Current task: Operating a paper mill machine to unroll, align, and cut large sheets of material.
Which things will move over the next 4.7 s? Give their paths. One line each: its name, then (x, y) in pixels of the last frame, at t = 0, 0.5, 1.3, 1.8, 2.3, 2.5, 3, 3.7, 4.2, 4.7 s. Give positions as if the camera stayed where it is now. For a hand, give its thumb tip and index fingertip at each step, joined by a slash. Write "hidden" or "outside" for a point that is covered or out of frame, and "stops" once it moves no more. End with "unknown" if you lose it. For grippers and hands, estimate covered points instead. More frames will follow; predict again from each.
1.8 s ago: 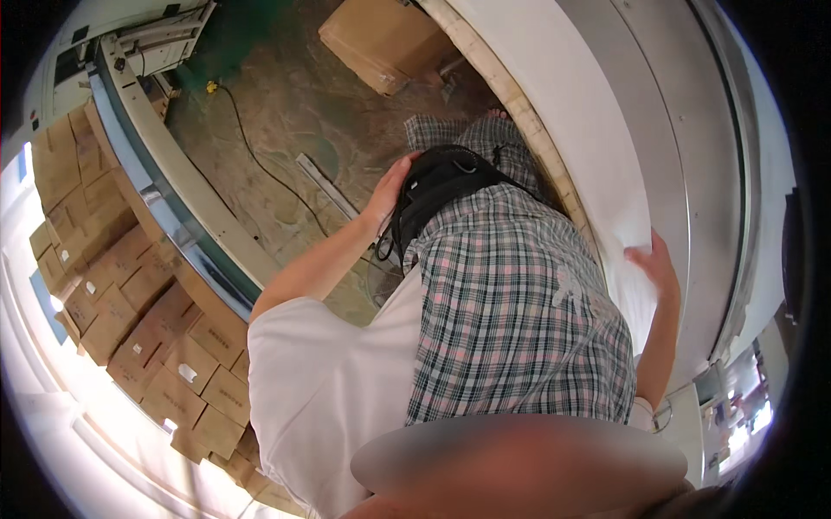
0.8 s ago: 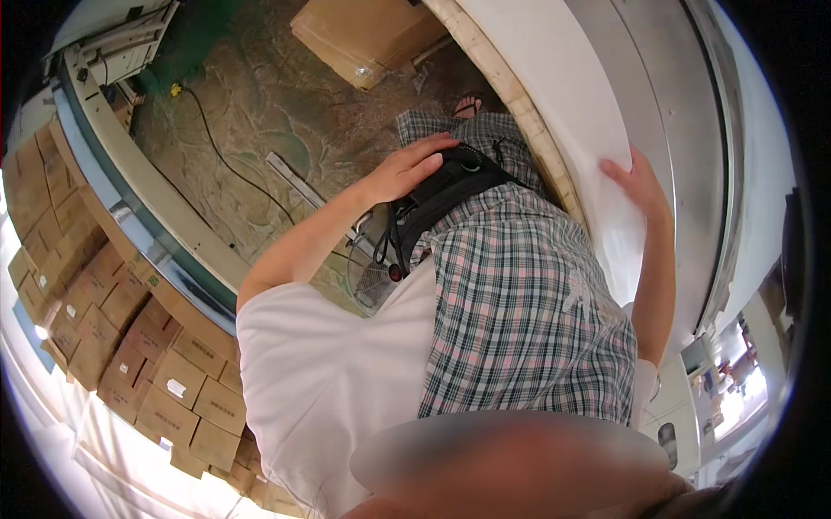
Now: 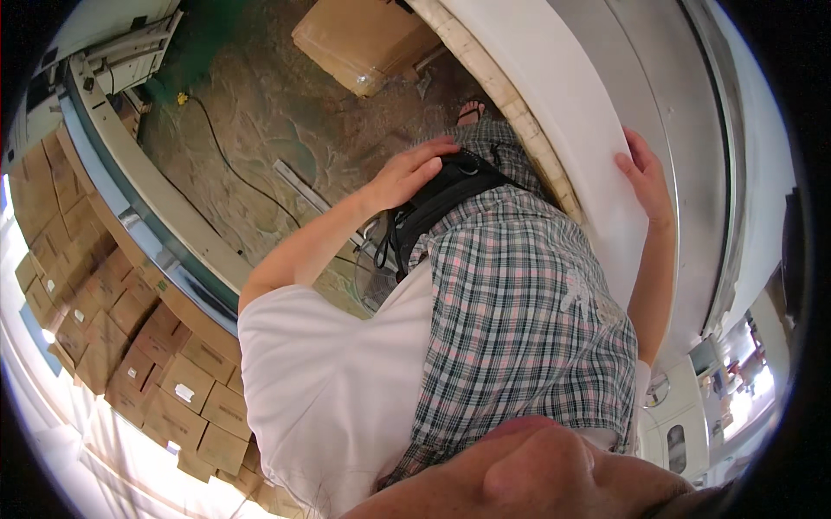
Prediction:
long folded white paper stack: (539, 65) outside hidden hidden hidden hidden hidden hidden hidden hidden
left hand: (439, 164)/(455, 149) (445, 170)/(459, 154) outside outside outside outside unknown
right hand: (617, 154)/(615, 128) (625, 168)/(621, 148) (674, 211)/(680, 212) (671, 215)/(677, 216) (668, 217)/(677, 215) (668, 221)/(678, 218) (665, 229)/(677, 223) stops

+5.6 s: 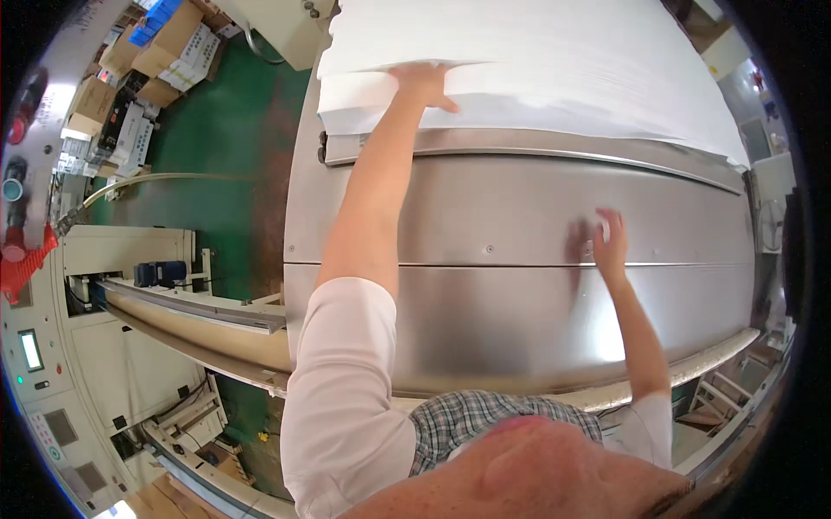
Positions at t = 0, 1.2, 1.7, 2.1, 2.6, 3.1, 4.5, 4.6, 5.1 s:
long folded white paper stack: (539, 101) (640, 122) (657, 120) (701, 201) (636, 347) (625, 340) (591, 298) (567, 299) (559, 307)
left hand: (453, 113)/(441, 69) (360, 136)/(361, 96) (341, 102)/(342, 69) (311, 169)/(298, 120) (364, 372)/(363, 345) (336, 369)/(339, 332) (371, 295)/(349, 282) (320, 294)/(299, 283) (296, 292)/(296, 292)
right hand: (600, 225)/(598, 211) (727, 167)/(717, 136) (742, 157)/(744, 145) (774, 219)/(777, 201) (744, 312)/(746, 298) (742, 304)/(738, 291) (656, 316)/(657, 312) (651, 316)/(653, 311) (647, 318)/(646, 314)

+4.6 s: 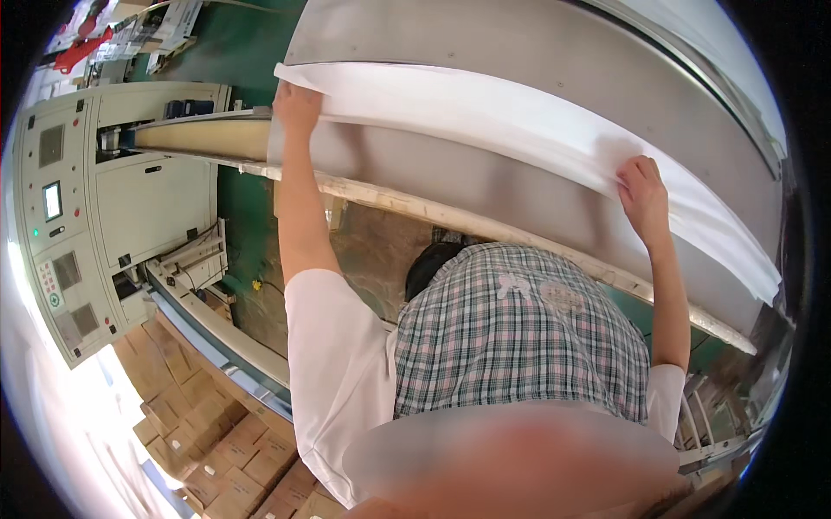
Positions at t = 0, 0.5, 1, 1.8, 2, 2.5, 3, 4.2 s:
long folded white paper stack: (532, 127) (512, 115) (577, 152) (623, 183) (589, 166) (627, 196) (607, 206) (464, 171)
left hand: (324, 86)/(310, 75) (302, 72)/(304, 78) (432, 63)/(422, 62) (397, 92)/(383, 86) (436, 98)/(420, 90) (560, 141)/(551, 124) (679, 249)/(683, 221) (615, 231)/(614, 204)
right hand: (628, 190)/(629, 181) (620, 183)/(618, 173) (614, 187)/(617, 172) (744, 257)/(748, 249) (758, 280)/(760, 275) (730, 248)/(735, 242) (685, 238)/(692, 218) (681, 239)/(679, 248)

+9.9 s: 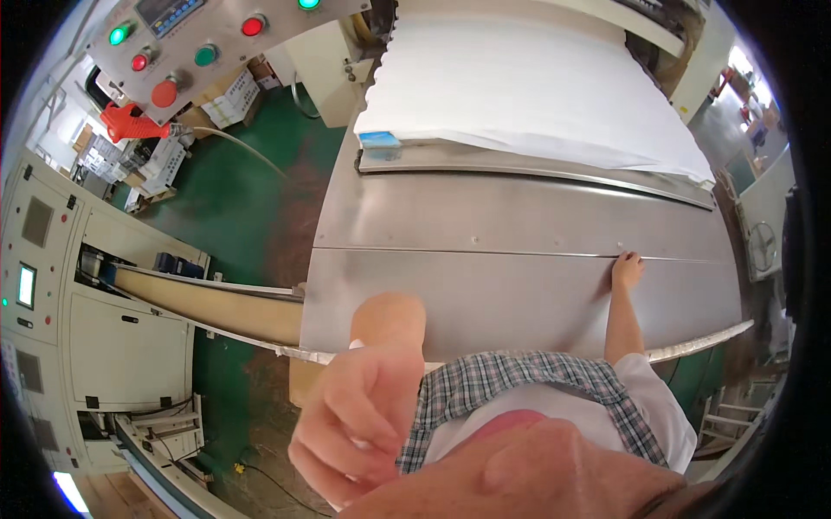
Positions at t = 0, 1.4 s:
left hand: (388, 488)/(362, 512) (352, 111)/(359, 112)

